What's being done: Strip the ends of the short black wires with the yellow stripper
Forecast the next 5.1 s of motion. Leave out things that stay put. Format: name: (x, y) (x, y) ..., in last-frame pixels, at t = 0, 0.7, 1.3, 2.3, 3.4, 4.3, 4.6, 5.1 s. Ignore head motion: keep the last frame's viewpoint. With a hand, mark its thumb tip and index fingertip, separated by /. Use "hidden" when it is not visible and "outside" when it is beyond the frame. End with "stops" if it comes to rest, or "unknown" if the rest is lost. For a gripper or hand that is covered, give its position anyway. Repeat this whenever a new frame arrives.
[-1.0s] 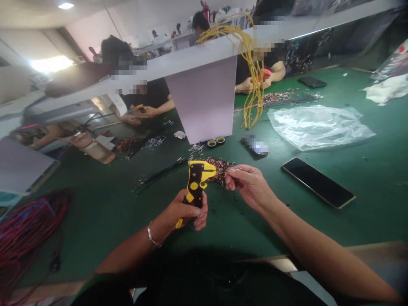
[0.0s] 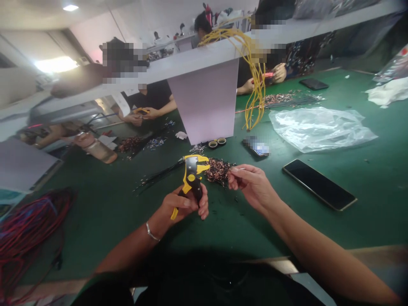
yellow and black wire stripper: (192, 176) (196, 182) (198, 188) (196, 187) stops
short black wire: (228, 171) (228, 168) (224, 174) (223, 174) (222, 174) (221, 175) stops
left hand: (190, 205)/(205, 194) (191, 215)/(212, 190) (192, 221)/(215, 196) (191, 221)/(212, 200) (193, 223)/(211, 203) (198, 220)/(208, 207) (201, 217)/(206, 209) (204, 212)/(202, 208)
right hand: (229, 169)/(232, 175) (231, 168)/(235, 175) (228, 171)/(231, 177) (226, 173)/(228, 175) (227, 173)/(228, 176) (225, 174)/(227, 177) stops

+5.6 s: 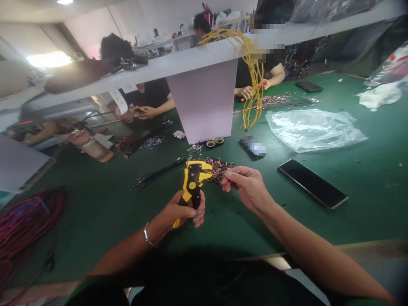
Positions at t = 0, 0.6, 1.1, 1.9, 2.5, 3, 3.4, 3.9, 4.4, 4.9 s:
left hand: (198, 215)/(205, 202) (195, 222)/(209, 204) (195, 220)/(209, 204) (197, 218)/(207, 205) (199, 217)/(205, 208) (203, 213)/(203, 208) (203, 217)/(202, 211) (205, 215)/(205, 207) (204, 216)/(204, 210) (198, 209)/(202, 200)

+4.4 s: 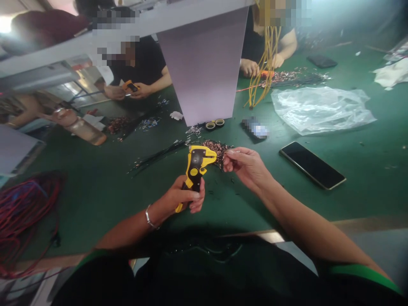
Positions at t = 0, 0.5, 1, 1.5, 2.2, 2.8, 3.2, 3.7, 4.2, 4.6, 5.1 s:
yellow and black wire stripper: (194, 171) (186, 163) (190, 161) (180, 154) (175, 155) (183, 157) (191, 167) (193, 170) stops
short black wire: (223, 155) (223, 151) (224, 153) (214, 164) (209, 171) (217, 162) (221, 154) (219, 155) stops
left hand: (202, 197)/(202, 191) (196, 191)/(200, 182) (187, 185)/(206, 174) (183, 182)/(195, 163) (182, 183)/(192, 165) (182, 193)/(200, 168) (188, 204)/(210, 176) (191, 209)/(211, 181) (191, 206)/(211, 184) (194, 203)/(208, 188) (197, 201)/(205, 189)
right hand: (226, 153)/(229, 157) (228, 151)/(231, 155) (226, 151)/(229, 158) (217, 162)/(220, 167) (213, 169)/(216, 173) (220, 160)/(222, 163) (225, 154)/(227, 157) (222, 156)/(224, 159) stops

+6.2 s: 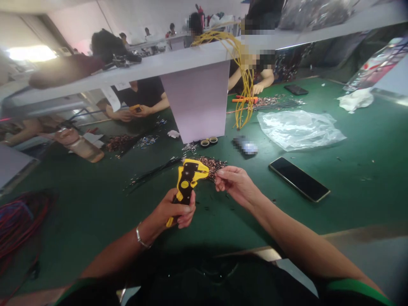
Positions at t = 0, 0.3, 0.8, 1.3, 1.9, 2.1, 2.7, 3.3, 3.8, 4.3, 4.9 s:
yellow and black wire stripper: (186, 183) (177, 175) (185, 174) (190, 178) (188, 175) (184, 172) (188, 176) (195, 183) (197, 187) stops
short black wire: (214, 173) (216, 176) (209, 191) (208, 192) (222, 181) (221, 182) (223, 184) (214, 186) (208, 189) stops
left hand: (195, 209)/(194, 205) (189, 200)/(190, 190) (194, 194)/(194, 186) (197, 202)/(198, 191) (193, 199)/(194, 188) (190, 195)/(193, 182) (186, 205)/(202, 186) (196, 213)/(208, 193) (200, 215)/(206, 207) (206, 211)/(205, 207) (207, 204)/(201, 199)
right hand: (220, 173)/(222, 177) (219, 174)/(223, 179) (209, 192)/(212, 196) (208, 192)/(211, 196) (220, 177)/(224, 182) (219, 176)/(223, 182) (221, 177)/(223, 182) (216, 188)/(211, 190) (212, 195)/(205, 194) (211, 198)/(203, 198) (211, 194)/(205, 196)

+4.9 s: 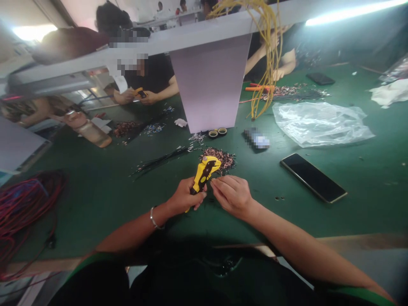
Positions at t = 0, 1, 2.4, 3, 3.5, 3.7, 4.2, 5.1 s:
yellow and black wire stripper: (202, 178) (201, 173) (179, 151) (170, 161) (167, 169) (167, 168) (172, 170) (199, 167)
short black wire: (212, 180) (216, 176) (222, 169) hidden hidden hidden (217, 175) (220, 168)
left hand: (210, 196)/(205, 190) (207, 196)/(208, 185) (180, 164)/(191, 152) (173, 182)/(179, 167) (167, 189)/(175, 174) (166, 189)/(175, 174) (168, 194)/(183, 174) (196, 205)/(213, 173)
right hand: (216, 186)/(209, 187) (218, 178)/(214, 183) (222, 168)/(223, 170) (211, 181)/(207, 182) (192, 201)/(187, 204) (198, 183)/(194, 186) (216, 176)/(214, 177) (227, 169)/(222, 172)

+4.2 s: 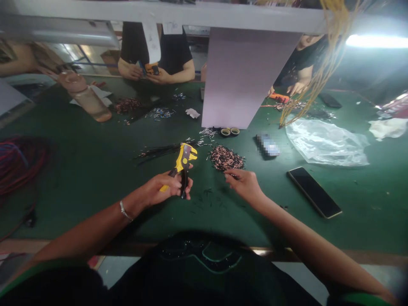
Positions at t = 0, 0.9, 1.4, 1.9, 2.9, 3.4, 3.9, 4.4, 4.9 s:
yellow and black wire stripper: (184, 162) (221, 163) (229, 161) (228, 166) stops
short black wire: (226, 173) (242, 168) (245, 163) (242, 166) (254, 155) stops
left hand: (178, 186)/(193, 168) (215, 203)/(234, 172) (225, 199)/(237, 177) (227, 201)/(232, 188) (220, 201)/(239, 180) (221, 200)/(237, 182) (221, 200)/(237, 182) (223, 200)/(235, 186) (229, 195)/(234, 185)
right hand: (226, 175)/(222, 175) (250, 171)/(243, 173) (249, 170)/(244, 168) (245, 175)/(240, 172) (259, 155)/(256, 158) stops

